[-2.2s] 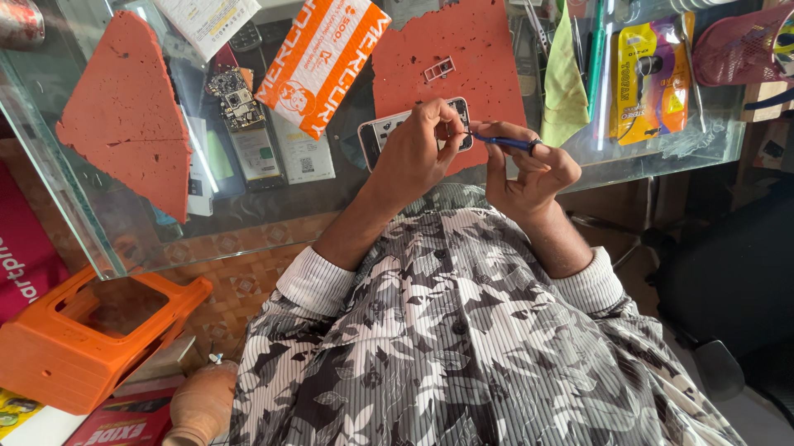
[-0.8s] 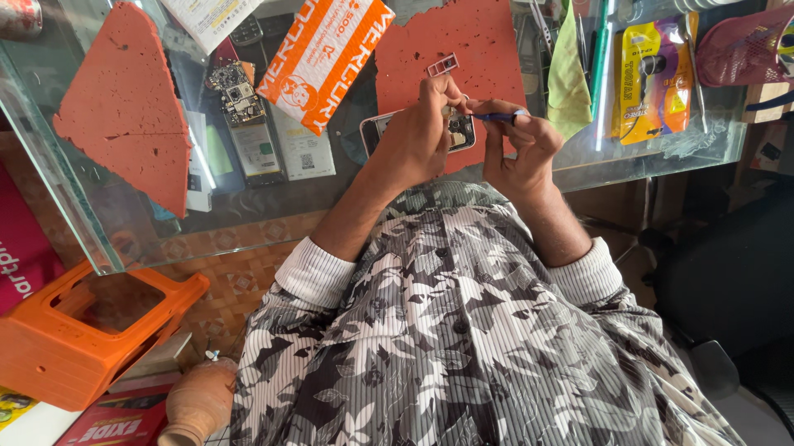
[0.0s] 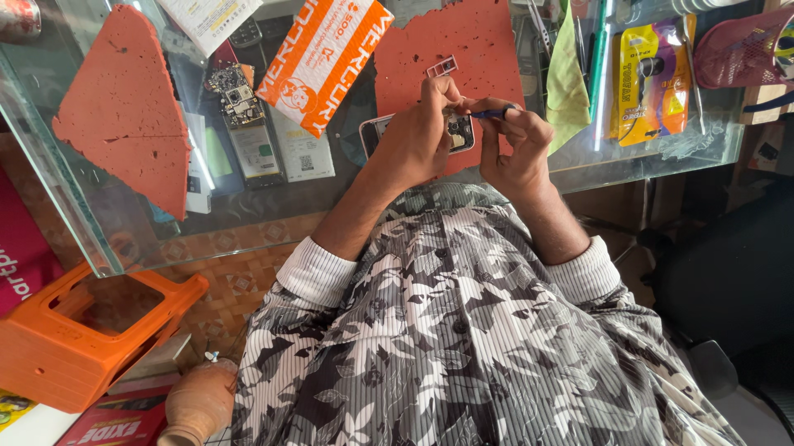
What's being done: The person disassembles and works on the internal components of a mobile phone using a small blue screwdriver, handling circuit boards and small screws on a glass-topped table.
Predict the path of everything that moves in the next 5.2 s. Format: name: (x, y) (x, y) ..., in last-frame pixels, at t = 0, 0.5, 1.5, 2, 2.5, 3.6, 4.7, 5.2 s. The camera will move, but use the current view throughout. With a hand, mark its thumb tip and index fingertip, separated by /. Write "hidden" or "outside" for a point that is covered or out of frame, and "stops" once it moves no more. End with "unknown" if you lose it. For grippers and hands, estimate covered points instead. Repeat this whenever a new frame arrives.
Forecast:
small blue screwdriver: (488, 114) (480, 107) (508, 99) (529, 100) (545, 117) (499, 177) (490, 114) (490, 114)
left hand: (446, 126)/(451, 94) (420, 107)/(417, 85) (452, 115)/(453, 103) (457, 121)/(454, 119) (419, 119)/(404, 102) (459, 164)/(436, 144) (447, 131)/(453, 98) (444, 118)/(449, 93)
right hand: (485, 119)/(508, 114) (475, 110)/(500, 92) (489, 112)/(532, 98) (510, 109)/(564, 94) (525, 121)/(583, 112) (477, 176)/(541, 178) (484, 120)/(512, 115) (472, 120)/(512, 111)

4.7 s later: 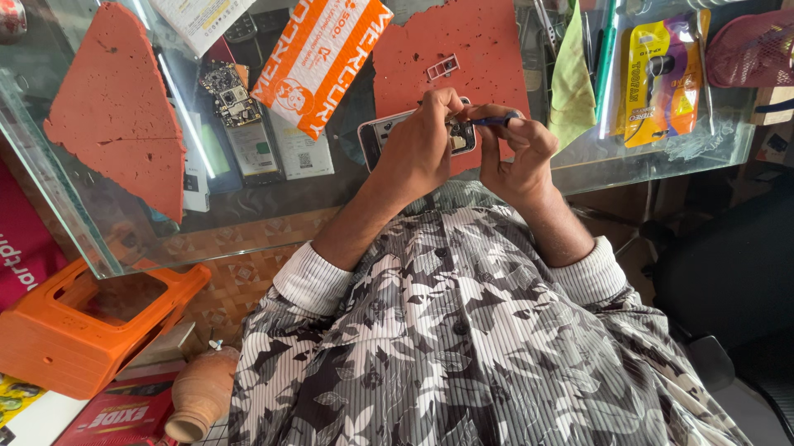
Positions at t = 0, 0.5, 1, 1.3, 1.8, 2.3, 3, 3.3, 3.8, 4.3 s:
small blue screwdriver: (489, 120) (490, 120) (488, 117) (484, 123) (485, 120) (481, 122) (511, 129) (499, 128) (485, 102) (486, 98)
left hand: (446, 135)/(451, 103) (443, 123)/(447, 97) (429, 60)/(430, 53) (433, 54)/(432, 56) (436, 51)/(435, 40) (420, 73)/(409, 53) (457, 134)/(430, 107) (458, 128)/(434, 105) (448, 119)/(447, 84) (435, 60)/(442, 40)
right hand: (484, 126)/(511, 123) (471, 125)/(512, 119) (464, 117)/(507, 107) (460, 123)/(504, 115) (475, 122)/(503, 113) (475, 122)/(504, 119) (494, 129)/(553, 129) (489, 129)/(527, 132) (484, 109)/(508, 104) (463, 97)/(507, 86)

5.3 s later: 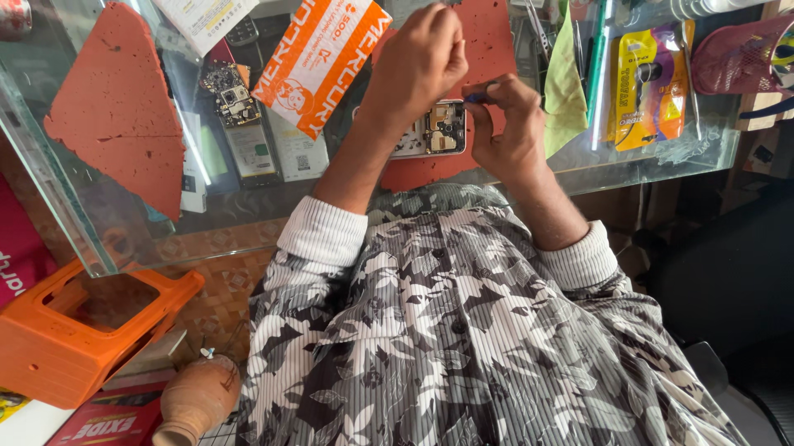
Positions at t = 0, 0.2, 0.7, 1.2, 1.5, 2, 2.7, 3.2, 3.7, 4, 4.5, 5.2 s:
small blue screwdriver: (476, 98) (481, 91) (498, 135) (484, 147) (506, 118) (490, 143) (466, 153) (475, 147) (465, 146) (468, 137) (488, 125) (503, 115)
left hand: (459, 48)/(449, 41) (444, 66)/(437, 49) (443, 139)/(425, 114) (443, 148)/(425, 125) (416, 127)/(402, 116) (411, 125)/(405, 127) (411, 112)/(403, 109) (413, 118)/(415, 99) (451, 153)/(436, 127) (449, 144)/(440, 128) (447, 146)/(437, 124) (451, 141)/(447, 133)
right hand: (471, 100)/(497, 84) (475, 97)/(510, 76) (479, 135)/(540, 129) (464, 150)/(518, 149) (495, 124)/(537, 118) (482, 148)/(517, 142) (458, 154)/(484, 156) (460, 148)/(486, 138) (469, 152)/(483, 144) (472, 142)/(486, 130) (471, 138)/(498, 109) (489, 127)/(534, 99)

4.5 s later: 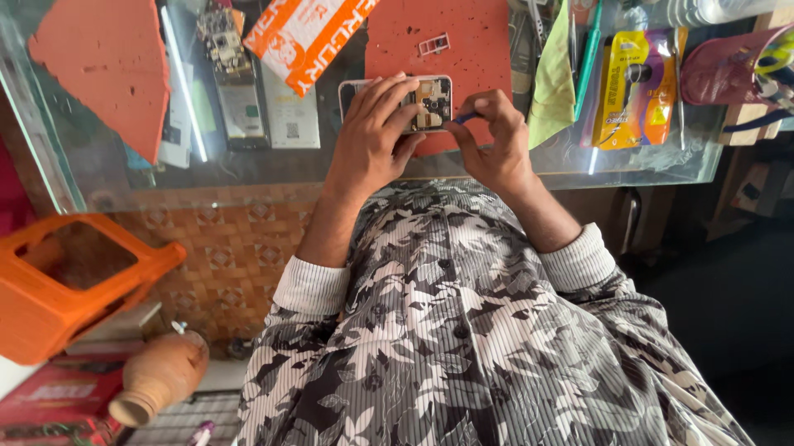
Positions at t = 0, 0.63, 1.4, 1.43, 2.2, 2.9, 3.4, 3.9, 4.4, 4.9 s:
small blue screwdriver: (465, 118) (479, 107) (473, 113) (471, 111) (450, 101) (425, 101) (437, 86) (427, 94) (427, 98) (480, 80)
left hand: (424, 135)/(415, 110) (426, 128)/(423, 119) (400, 153)/(380, 94) (401, 150)/(383, 95) (408, 141)/(395, 103) (408, 136)/(397, 100) (409, 138)/(395, 102) (407, 139)/(394, 104) (409, 140)/(395, 105) (411, 107)/(410, 97)
right hand: (449, 130)/(476, 102) (466, 119)/(510, 94) (463, 122)/(508, 105) (460, 121)/(503, 103) (443, 109)/(475, 98) (425, 107)/(435, 101) (427, 92)/(449, 77) (420, 99)/(444, 86) (431, 104)/(446, 94) (466, 92)/(514, 54)

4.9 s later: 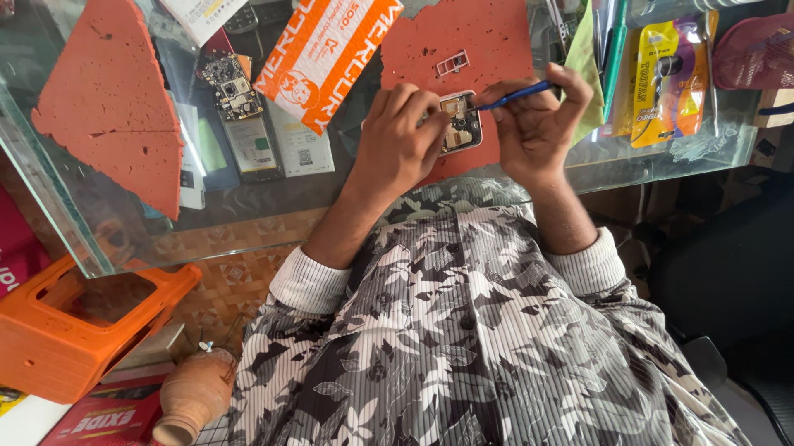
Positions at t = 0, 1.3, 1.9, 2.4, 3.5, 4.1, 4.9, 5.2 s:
small blue screwdriver: (515, 95) (520, 124) (507, 127) (501, 131) (551, 104) (548, 103) (533, 98) (516, 113)
left hand: (445, 128)/(443, 120) (446, 107)/(442, 100) (464, 145)/(462, 133) (465, 137)/(460, 131) (464, 136)/(464, 129) (471, 141)/(468, 128) (439, 157)/(424, 109) (431, 147)/(412, 119)
right hand: (499, 107)/(551, 69) (506, 135)/(558, 114) (497, 137)/(542, 118) (491, 136)/(533, 117) (528, 116)/(597, 80) (525, 116)/(594, 79) (534, 122)/(546, 76) (524, 126)/(516, 98)

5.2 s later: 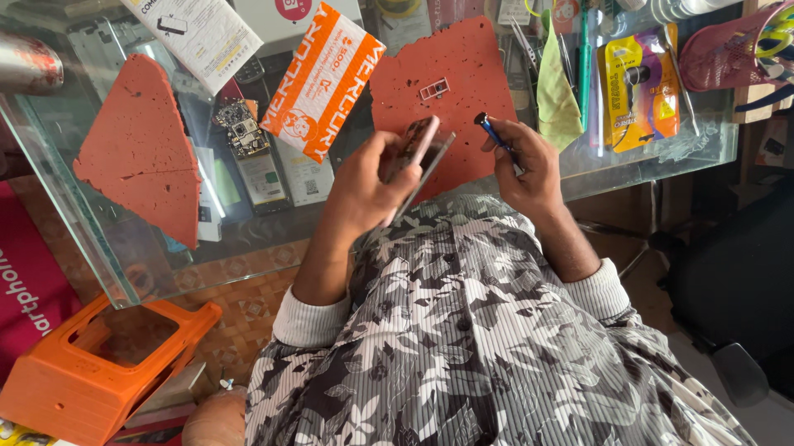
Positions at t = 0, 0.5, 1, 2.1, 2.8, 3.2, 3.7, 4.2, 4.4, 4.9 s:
small blue screwdriver: (495, 136) (480, 138) (481, 143) (509, 118) (523, 134) (504, 138) (488, 141) (466, 146) (461, 150) (468, 153)
opened mobile phone: (411, 167) (425, 171) (417, 165) (426, 168) (426, 168) (426, 164) (429, 163) (432, 163) (436, 160) (428, 170)
left hand: (417, 171)/(401, 148) (386, 143)/(450, 142) (378, 158)/(436, 142) (368, 117)/(364, 114) (426, 112)/(426, 99) (420, 147)/(420, 131) (427, 151)/(424, 130) (468, 182)/(438, 135) (475, 183)/(447, 130) (459, 187)/(448, 139)
right hand: (505, 147)/(493, 123) (494, 157)/(478, 129) (482, 158)/(470, 134) (516, 134)/(508, 112) (514, 139)/(527, 130) (492, 145)/(530, 130) (482, 147)/(508, 143) (462, 158)/(463, 155) (466, 170)/(462, 157) (462, 172)/(474, 152)

